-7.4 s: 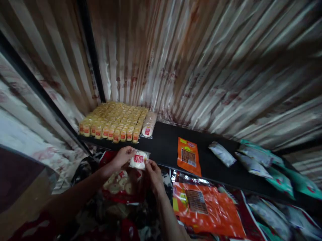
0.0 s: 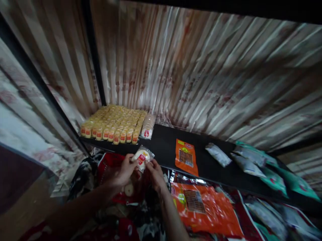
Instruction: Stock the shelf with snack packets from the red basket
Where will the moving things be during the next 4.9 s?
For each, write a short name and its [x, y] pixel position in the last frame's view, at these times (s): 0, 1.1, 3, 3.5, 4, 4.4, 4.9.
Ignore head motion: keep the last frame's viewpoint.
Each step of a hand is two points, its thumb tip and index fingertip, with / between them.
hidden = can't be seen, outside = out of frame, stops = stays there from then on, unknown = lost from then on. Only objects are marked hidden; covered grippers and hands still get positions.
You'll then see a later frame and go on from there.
round white snack packet with red label: [142, 158] [147, 135] stops
round white snack packet with red label: hidden hidden hidden hidden [131, 175] [131, 174] [144, 152]
left hand: [139, 160]/[136, 157] [146, 148]/[147, 139] unknown
right hand: [146, 161]/[146, 158] [149, 136]/[151, 135] unknown

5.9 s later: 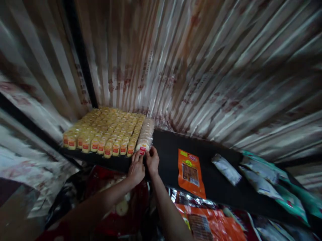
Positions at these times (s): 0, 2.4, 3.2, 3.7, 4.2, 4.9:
round white snack packet with red label: hidden [120, 195] [126, 189] [143, 169] [143, 152] [142, 150]
left hand: [141, 166]/[144, 154] [118, 195]/[117, 196] [115, 199]/[122, 194] [137, 188]/[143, 178] [139, 174]/[143, 162] [137, 171]/[141, 158]
right hand: [147, 150]/[150, 146] [121, 199]/[119, 197] [136, 191]/[136, 188] [145, 176]/[146, 172] unknown

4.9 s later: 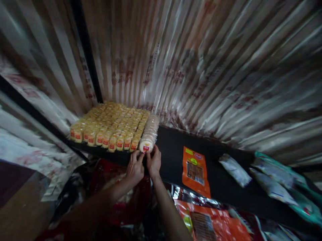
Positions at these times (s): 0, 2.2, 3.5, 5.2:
round white snack packet with red label: hidden [121, 178] [172, 150] hidden
left hand: [140, 166]/[144, 154] [124, 183]/[124, 185] [172, 151]/[170, 144] [171, 138]/[173, 131]
right hand: [149, 151]/[154, 145] [127, 186]/[125, 184] [180, 157]/[175, 151] unknown

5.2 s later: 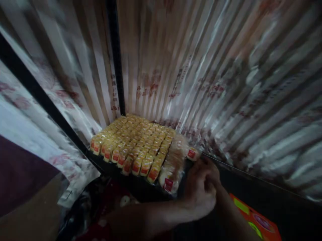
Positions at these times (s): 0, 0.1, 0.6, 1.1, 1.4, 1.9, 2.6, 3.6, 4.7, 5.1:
small yellow snack packet: [153, 175] [153, 175] hidden hidden hidden [154, 173] [114, 160] hidden hidden hidden
small yellow snack packet: hidden hidden hidden hidden hidden hidden [145, 165] [145, 165] [154, 167] [161, 162]
left hand: [209, 181]/[213, 169] [193, 192]/[201, 179] [130, 182]/[138, 170] [129, 178]/[136, 167] [134, 190]/[144, 179] [141, 197]/[150, 180] [104, 171]/[110, 161] [109, 161]/[112, 154] [136, 195]/[147, 190] [135, 186]/[143, 176]

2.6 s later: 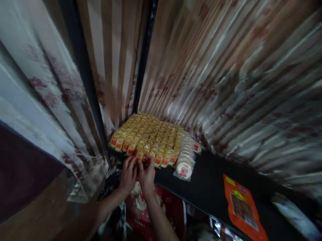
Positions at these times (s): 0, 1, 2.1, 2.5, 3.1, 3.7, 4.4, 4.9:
small yellow snack packet: [173, 159] [173, 159] [176, 160] [187, 156] [127, 153] [130, 151] stops
left hand: [135, 166]/[137, 157] [136, 157]/[137, 151] [164, 183]/[173, 178] [166, 176]/[171, 168] [125, 163]/[124, 154] [124, 152]/[121, 145] [125, 152]/[122, 145] [141, 170]/[145, 164]
right hand: [141, 160]/[144, 157] [144, 169]/[143, 162] [178, 161]/[178, 158] [190, 159]/[195, 154] [130, 158]/[130, 152] [139, 166]/[135, 161] [141, 169]/[137, 159] [181, 158]/[180, 154]

